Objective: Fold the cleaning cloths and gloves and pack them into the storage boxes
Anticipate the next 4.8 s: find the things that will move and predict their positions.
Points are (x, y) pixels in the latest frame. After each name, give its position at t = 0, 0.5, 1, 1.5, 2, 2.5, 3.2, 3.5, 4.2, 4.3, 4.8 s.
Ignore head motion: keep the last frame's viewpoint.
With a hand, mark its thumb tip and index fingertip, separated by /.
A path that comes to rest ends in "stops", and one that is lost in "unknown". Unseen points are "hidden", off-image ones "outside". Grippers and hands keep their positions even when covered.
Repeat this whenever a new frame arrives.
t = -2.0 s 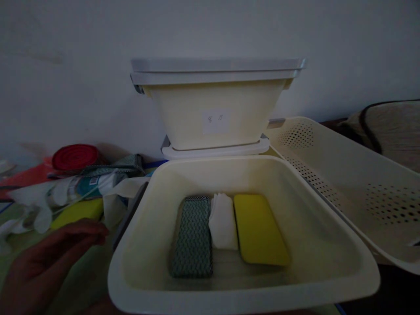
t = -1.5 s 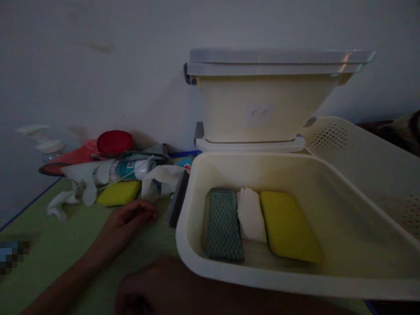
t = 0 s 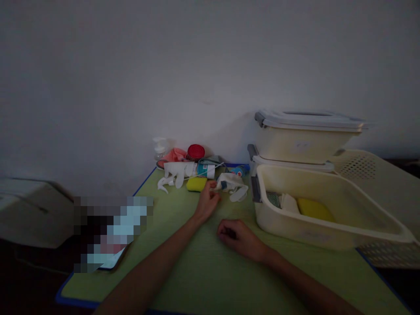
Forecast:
white bottle with teal label: (197, 170) (197, 170) (197, 170) (197, 170) (193, 177) (189, 177) (194, 166) (194, 164) (199, 161) (201, 162) (205, 159)
white rubber glove: (232, 184) (214, 191) stops
white rubber glove: (176, 171) (172, 168) (171, 166) (184, 167) (186, 164) (180, 162) (173, 170) stops
left hand: (219, 194)/(218, 183) (190, 176)/(184, 163) (176, 170)/(177, 164) (177, 158)/(177, 156) (181, 163)/(185, 160) (175, 162)/(178, 159) (177, 158)/(179, 150) (178, 154)/(177, 152) (189, 158)/(187, 145) (195, 163)/(192, 144) (201, 164)/(201, 157)
right hand: (223, 236)/(222, 240) (221, 235)/(221, 241) (220, 235)/(221, 241) (221, 235)/(220, 242) (203, 183)/(196, 177) (198, 184)/(193, 169) (202, 183)/(199, 164) (199, 180)/(201, 161) (198, 177)/(204, 159) (198, 176)/(204, 160) (200, 170)/(207, 160)

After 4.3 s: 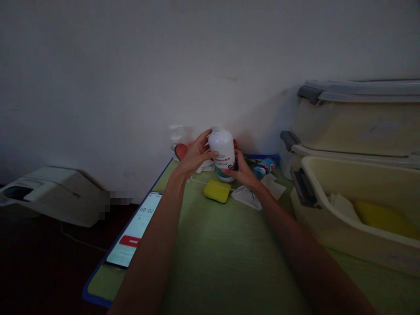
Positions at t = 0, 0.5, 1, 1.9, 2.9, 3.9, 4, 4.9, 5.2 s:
white bottle with teal label: (223, 153) (227, 149) (225, 149) (226, 150) (207, 161) (213, 169) (213, 168) (218, 169) (218, 169)
left hand: (221, 154)/(216, 130) (225, 156)/(224, 148) (220, 154)/(220, 149) (223, 158)/(219, 151) (203, 151)/(185, 135) (210, 163)/(205, 158) stops
right hand: (222, 169)/(227, 150) (224, 162)/(230, 151) (227, 156)/(227, 153) (218, 171)/(228, 153) (219, 183)/(212, 158) (233, 177)/(218, 159) (233, 177)/(218, 159) (221, 172)/(217, 175) (220, 172)/(217, 175)

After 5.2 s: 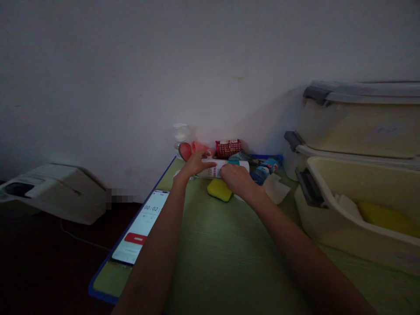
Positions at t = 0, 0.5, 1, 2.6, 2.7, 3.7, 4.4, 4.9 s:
white bottle with teal label: (222, 168) (222, 170) (220, 170) (211, 172) stops
blue dish soap bottle: (265, 170) (265, 170) (265, 170) (274, 155) (276, 155) hidden (250, 210) (250, 215)
left hand: (213, 163)/(210, 156) (213, 165)/(213, 155) (214, 167)/(215, 158) (268, 156)/(262, 149) (268, 158)/(261, 151) unknown
right hand: (224, 172)/(221, 174) (247, 208)/(242, 208) (252, 219)/(247, 205) (256, 220)/(251, 210) (256, 219)/(251, 209) (260, 205)/(246, 200) (243, 258)/(241, 214) (243, 265)/(239, 210)

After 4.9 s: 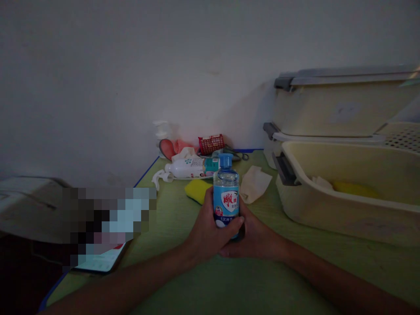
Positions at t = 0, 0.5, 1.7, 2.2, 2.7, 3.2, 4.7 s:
blue dish soap bottle: (227, 199) (223, 196) (222, 206) (224, 203) (222, 199) (229, 193) (228, 196)
left hand: (240, 215)/(227, 192) (217, 192)/(221, 190) (226, 197)/(223, 195) (240, 223)/(222, 191) (242, 217)/(224, 192) (246, 225)/(228, 186) (244, 223)/(231, 189)
right hand: (220, 252)/(218, 197) (214, 244)/(224, 186) (221, 243)/(223, 186) (226, 247)/(216, 196) (218, 246)/(222, 182) (220, 241)/(223, 194) (225, 252)/(222, 196)

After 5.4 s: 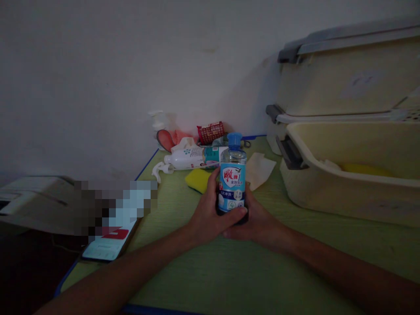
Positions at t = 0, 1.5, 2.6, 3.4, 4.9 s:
left hand: (246, 209)/(225, 166) (246, 213)/(230, 169) (248, 219)/(230, 167) (244, 204)/(226, 166) (238, 204)/(224, 166)
right hand: (224, 233)/(225, 184) (225, 234)/(224, 190) (236, 241)/(222, 190) (222, 233)/(220, 189) (225, 229)/(224, 184)

